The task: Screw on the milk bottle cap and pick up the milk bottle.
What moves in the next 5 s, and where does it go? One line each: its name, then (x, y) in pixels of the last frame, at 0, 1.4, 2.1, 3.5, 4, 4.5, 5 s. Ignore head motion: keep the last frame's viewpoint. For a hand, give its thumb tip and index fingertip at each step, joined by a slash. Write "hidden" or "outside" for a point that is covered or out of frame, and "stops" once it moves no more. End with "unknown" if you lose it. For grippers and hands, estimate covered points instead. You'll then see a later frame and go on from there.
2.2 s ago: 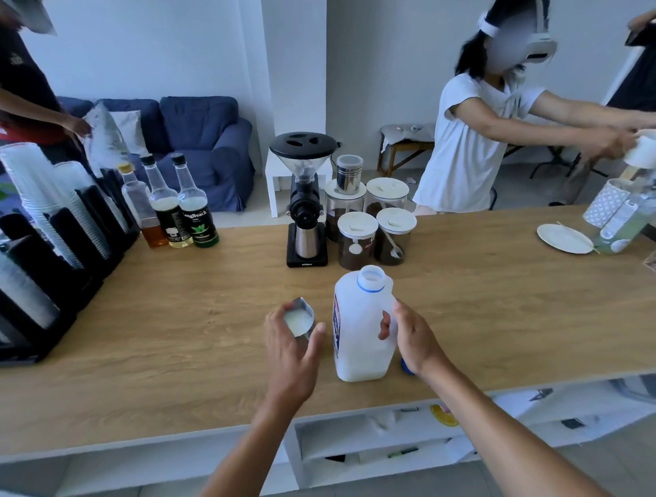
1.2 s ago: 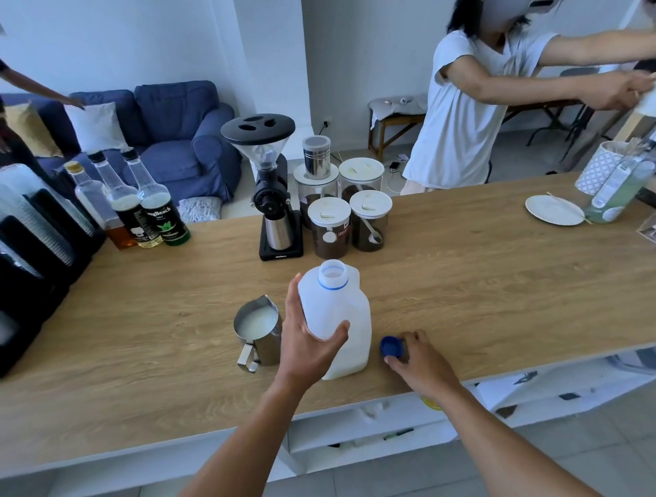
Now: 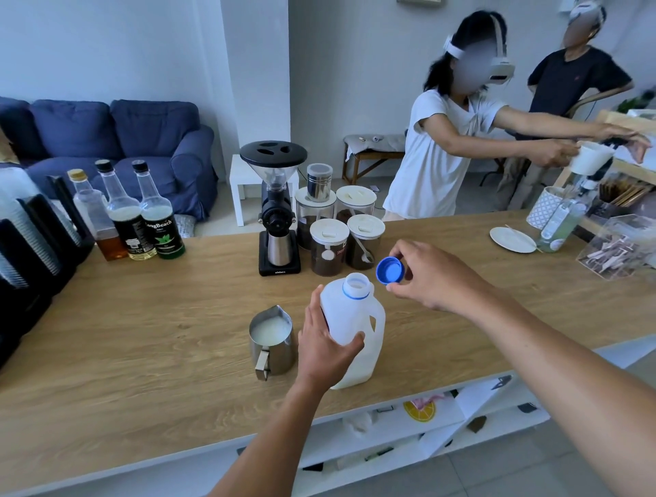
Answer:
blue bottle cap: (390, 271) (357, 282) (358, 281) (358, 279) (362, 282) (366, 279) (367, 277)
left hand: (364, 336)/(321, 285) (364, 333)/(321, 285) (364, 334)/(322, 284) (364, 330)/(323, 283) (366, 332)/(327, 283) (370, 330)/(332, 280) (370, 329)/(335, 278)
right hand: (387, 286)/(394, 266) (355, 294)/(341, 266) (358, 293)/(337, 271) (339, 283)/(356, 273) (346, 291)/(356, 273) (351, 290)/(363, 276) (349, 284)/(370, 276)

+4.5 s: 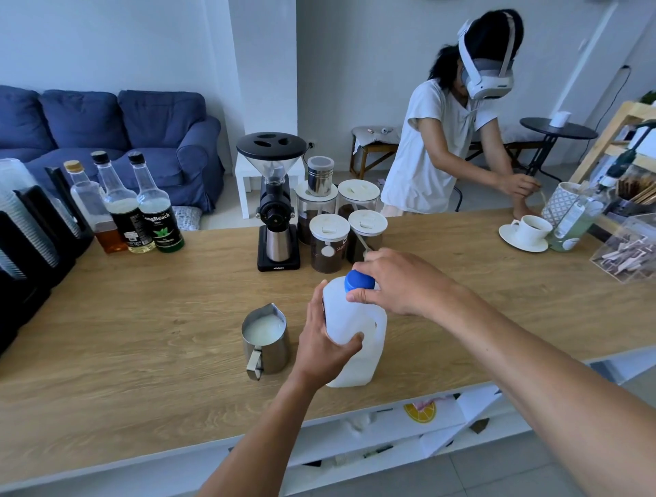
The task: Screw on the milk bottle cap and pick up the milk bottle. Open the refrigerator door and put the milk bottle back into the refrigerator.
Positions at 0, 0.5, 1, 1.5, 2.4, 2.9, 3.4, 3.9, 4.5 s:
white plastic milk bottle: (355, 331) (356, 330) (356, 330) (357, 331) (360, 325) (366, 331) (530, 381) outside hidden
blue bottle cap: (360, 281) (361, 279) (364, 280) (363, 281) (366, 275) (375, 282) (569, 302) outside hidden
left hand: (364, 334)/(326, 280) (364, 332)/(329, 278) (365, 333)/(332, 277) (364, 335)/(327, 281) (366, 330)/(331, 278) (376, 352)/(344, 304) (550, 402)/(502, 346) outside unknown
right hand: (344, 292)/(358, 276) (342, 285)/(365, 277) (344, 286)/(362, 271) (345, 292)/(359, 274) (351, 283)/(363, 267) (382, 315)/(393, 322) (579, 350)/(584, 371) outside unknown

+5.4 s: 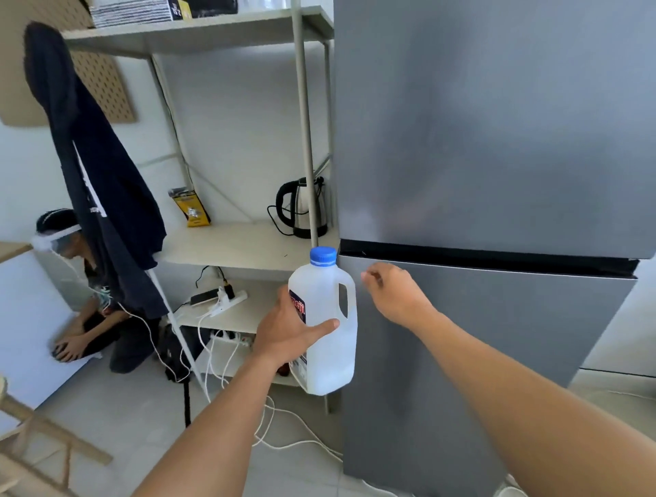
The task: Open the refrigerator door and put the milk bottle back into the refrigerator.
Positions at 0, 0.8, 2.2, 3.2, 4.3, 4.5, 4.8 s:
white plastic milk bottle: (323, 325) (325, 301) (304, 416) outside outside outside outside
blue bottle cap: (323, 255) (327, 244) (321, 330) outside outside outside (452, 476)
grey lower refrigerator door: (472, 374) (470, 360) (468, 428) outside outside stops
left hand: (337, 322)/(299, 289) (335, 303)/(305, 273) (322, 431)/(289, 358) outside outside outside outside/(436, 468)
right hand: (366, 271)/(369, 283) (376, 268)/(373, 256) (431, 373)/(423, 365) outside outside outside outside

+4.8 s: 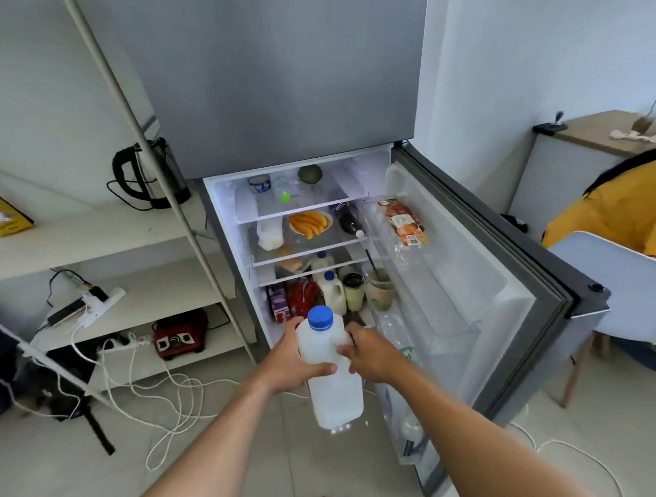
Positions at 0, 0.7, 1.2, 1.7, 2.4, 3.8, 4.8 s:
white plastic milk bottle: (330, 369) (338, 325) (360, 332) (385, 351) (386, 359) hidden hidden
blue bottle cap: (321, 318) (333, 316) (354, 325) (384, 342) (390, 349) hidden hidden
grey lower refrigerator door: (461, 313) (461, 313) (461, 313) (461, 313) (461, 313) (448, 329) (348, 301)
left hand: (336, 371)/(312, 321) (338, 334)/(335, 311) (367, 338)/(353, 322) (384, 359)/(376, 328) (388, 363)/(377, 336) (422, 307)/(415, 315) (265, 236)/(265, 221)
right hand: (338, 347)/(344, 343) (342, 328)/(347, 325) (374, 313)/(379, 308) (376, 317)/(377, 317) (380, 327)/(377, 317) (466, 245)/(483, 228) (327, 264)/(320, 264)

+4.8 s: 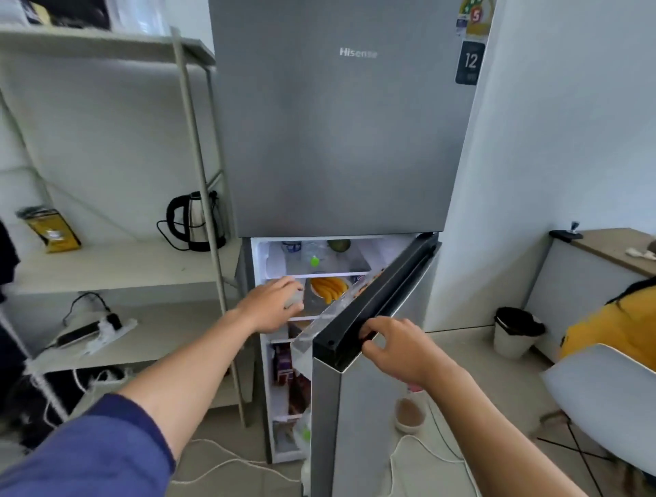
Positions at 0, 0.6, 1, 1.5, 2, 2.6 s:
grey lower refrigerator door: (369, 379) (341, 309) (336, 296) (335, 299) (336, 300) (350, 299)
left hand: (303, 302)/(304, 287) (286, 210)/(296, 185) (289, 201)/(300, 181) (287, 200)/(299, 181) (286, 198)/(298, 180) (283, 210)/(294, 186)
right hand: (365, 342)/(356, 340) (287, 285)/(283, 280) (274, 264)/(270, 260) (274, 260)/(272, 254) (273, 261)/(271, 254) (281, 263)/(278, 242)

